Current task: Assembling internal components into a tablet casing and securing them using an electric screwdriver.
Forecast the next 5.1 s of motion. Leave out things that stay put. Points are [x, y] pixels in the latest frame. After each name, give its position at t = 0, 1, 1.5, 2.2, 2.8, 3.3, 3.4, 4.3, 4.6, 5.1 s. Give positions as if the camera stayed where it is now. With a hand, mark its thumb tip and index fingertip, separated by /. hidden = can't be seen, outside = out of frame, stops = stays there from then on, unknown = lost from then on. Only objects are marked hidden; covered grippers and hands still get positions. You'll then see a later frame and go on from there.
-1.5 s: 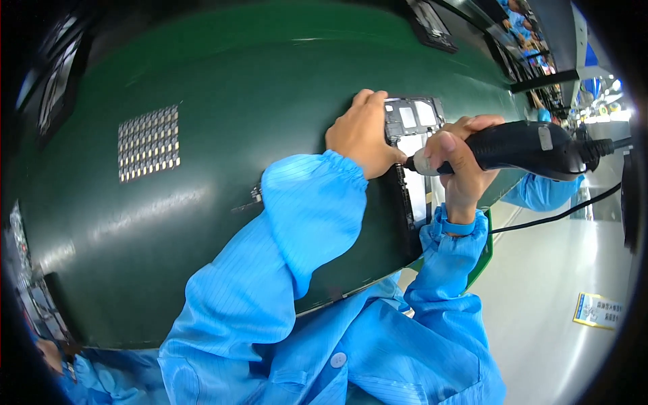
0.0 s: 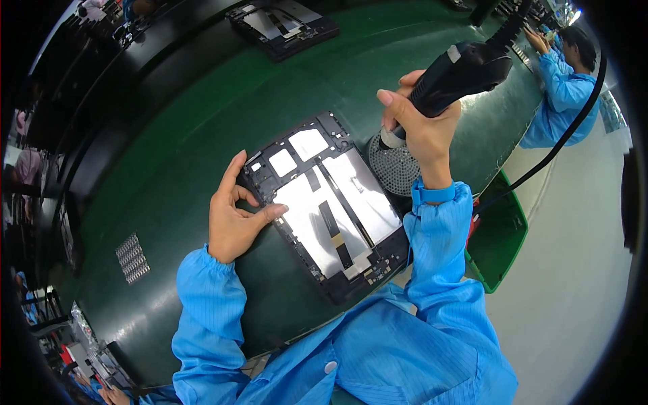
black electric screwdriver: [446, 86] [439, 115] [323, 144] [268, 144] [265, 150] [268, 167] [269, 168] [440, 175] [482, 236] [497, 271]
open black tablet casing: [324, 206] [297, 230] [271, 245] [259, 247] [259, 247] [259, 247] [259, 247] [288, 234] [292, 219] [267, 219]
left hand: [278, 212]/[246, 155] [271, 188]/[251, 148] [272, 186]/[257, 154] [273, 188]/[258, 153] [273, 188]/[257, 153] [273, 188]/[257, 153] [273, 189]/[258, 154] [361, 292]/[365, 274] [335, 290]/[341, 264] [293, 289]/[297, 269]
right hand: [382, 94]/[399, 84] [362, 115]/[390, 80] [257, 174]/[265, 132] [222, 185]/[226, 148] [222, 190]/[221, 156] [230, 203]/[218, 169] [231, 206]/[220, 171] [387, 209]/[402, 150] [447, 289]/[438, 254] [448, 328]/[437, 312]

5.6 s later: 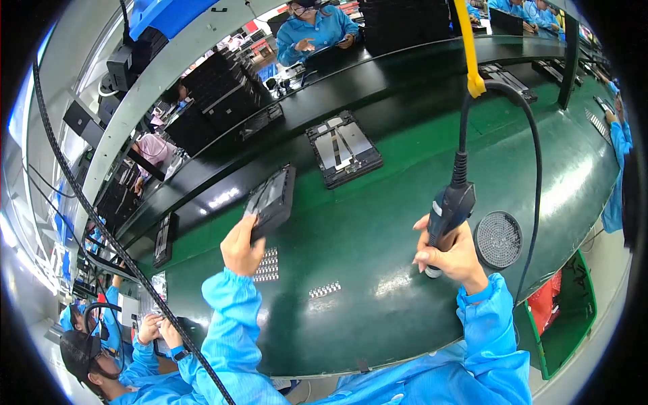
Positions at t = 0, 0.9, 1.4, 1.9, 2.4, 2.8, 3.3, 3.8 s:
black electric screwdriver: [449, 218] [436, 203] [455, 183] [491, 184] [488, 189] [488, 186] [485, 193] [531, 180]
open black tablet casing: [270, 202] [257, 199] stops
open black tablet casing: [343, 149] [335, 139] [393, 213] [410, 259] stops
short strip of metal brackets: [324, 291] [324, 291] [324, 291] [324, 291] [332, 289] [337, 287] [337, 291] [336, 284]
left hand: [258, 236]/[254, 215] [320, 173]/[323, 152] [364, 263]/[378, 233] [367, 317]/[368, 303] [321, 299]/[316, 285] [327, 299]/[321, 292] [324, 297]/[316, 293] [397, 282]/[392, 282]
right hand: [418, 255]/[417, 225] [441, 201]/[429, 218] [460, 194]/[450, 196] [470, 193]/[469, 176] [455, 204]/[468, 180] [454, 203]/[469, 180] [447, 215]/[464, 187] [489, 186]/[504, 172]

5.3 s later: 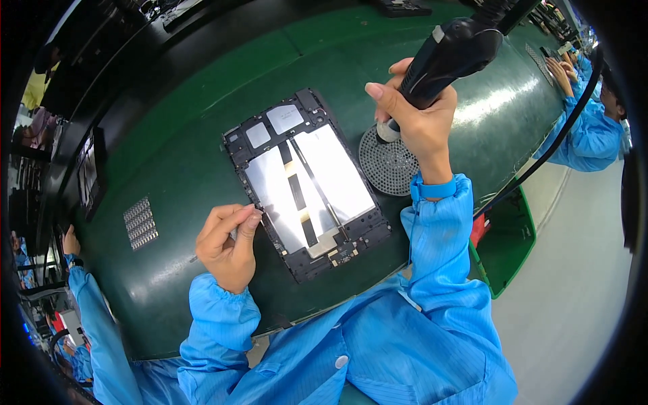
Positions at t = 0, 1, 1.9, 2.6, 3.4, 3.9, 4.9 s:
black electric screwdriver: [440, 69] [392, 113] [216, 111] [367, 65] [432, 67] [409, 81] [209, 96]
left hand: [254, 217]/[251, 208] [256, 183]/[250, 180] [255, 181]/[251, 181] [256, 181]/[250, 185] [251, 191]/[241, 191] [251, 177]/[247, 180] [249, 177]/[248, 181]
right hand: [371, 89]/[391, 71] [306, 137]/[330, 76] [185, 174]/[188, 142] [282, 114]/[304, 45] [365, 82]/[382, 70] [325, 100]/[355, 49] [179, 161]/[184, 133]

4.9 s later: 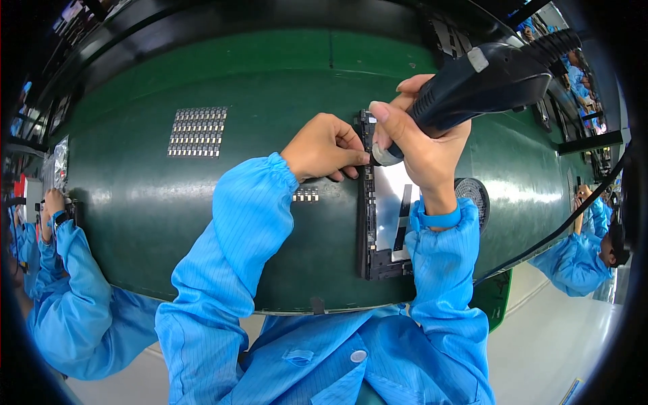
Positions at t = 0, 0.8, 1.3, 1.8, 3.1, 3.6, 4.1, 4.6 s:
black electric screwdriver: [461, 96] [453, 102] [445, 102] [535, 179] [500, 179] [491, 173] [476, 149] [482, 144]
open black tablet casing: [393, 197] [393, 197] [393, 197] [393, 197] [324, 58] [286, 14] [211, 24] [211, 24]
open black tablet casing: [451, 40] [451, 40] [451, 40] [451, 40] [451, 40] [451, 40] [453, 43] [512, 125]
left hand: [366, 158]/[360, 160] [362, 154]/[357, 154] [361, 150]/[355, 154] [387, 308]/[395, 300] [329, 131]/[338, 98] [289, 65]/[291, 44] [353, 47]/[373, 23] [349, 110]/[378, 83]
right hand: [374, 108]/[394, 91] [364, 122]/[386, 89] [366, 118]/[386, 96] [552, 173]/[536, 130] [527, 199]/[477, 147] [502, 182]/[465, 154] [485, 171]/[457, 144] [467, 155]/[479, 151]

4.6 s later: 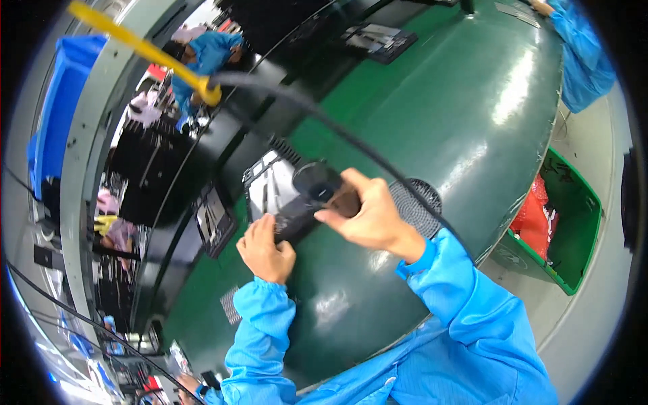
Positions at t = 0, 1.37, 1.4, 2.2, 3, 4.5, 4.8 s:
black electric screwdriver: [326, 189] [386, 142] [388, 142] [388, 140] [359, 179] [255, 233] [257, 239]
open black tablet casing: [279, 192] [313, 267] [313, 267] [329, 258] [345, 256] stops
short strip of metal brackets: hidden [295, 314] [296, 313] [279, 309] stops
left hand: [278, 242]/[271, 216] [290, 324]/[283, 320] [290, 324]/[283, 320] [332, 301]/[321, 303] [303, 275]/[302, 272] [309, 262]/[305, 263] [309, 262]/[304, 262]
right hand: [321, 213]/[331, 195] [344, 175]/[358, 151] [348, 173]/[361, 152] [347, 173]/[364, 155] [329, 200]/[334, 167] [250, 264]/[245, 248] [253, 272]/[243, 255]

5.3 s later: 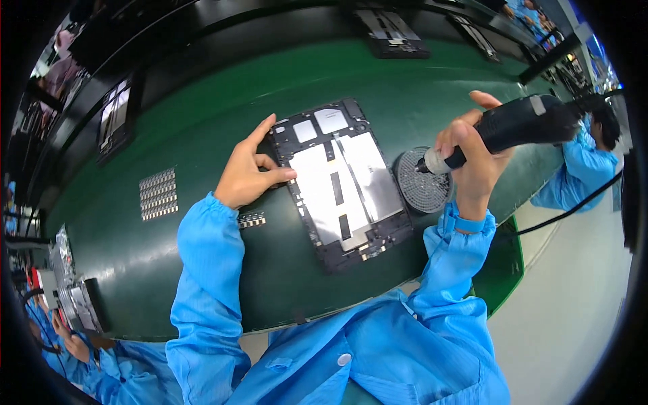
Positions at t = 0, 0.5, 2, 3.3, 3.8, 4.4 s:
black electric screwdriver: [501, 130] [485, 119] [384, 132] [353, 133] [303, 113] [410, 143]
open black tablet casing: [340, 184] [358, 211] [313, 226] [313, 226] [313, 226] [228, 92]
left hand: [293, 178]/[275, 121] [306, 208]/[295, 144] [312, 193]/[306, 150] [279, 195]/[278, 165] [273, 264]/[270, 255] [240, 144]/[240, 122]
right hand: [450, 122]/[469, 92] [430, 118]/[445, 106] [305, 158]/[323, 118] [277, 181]/[285, 144] [235, 158]/[241, 129] [446, 169]/[365, 132]

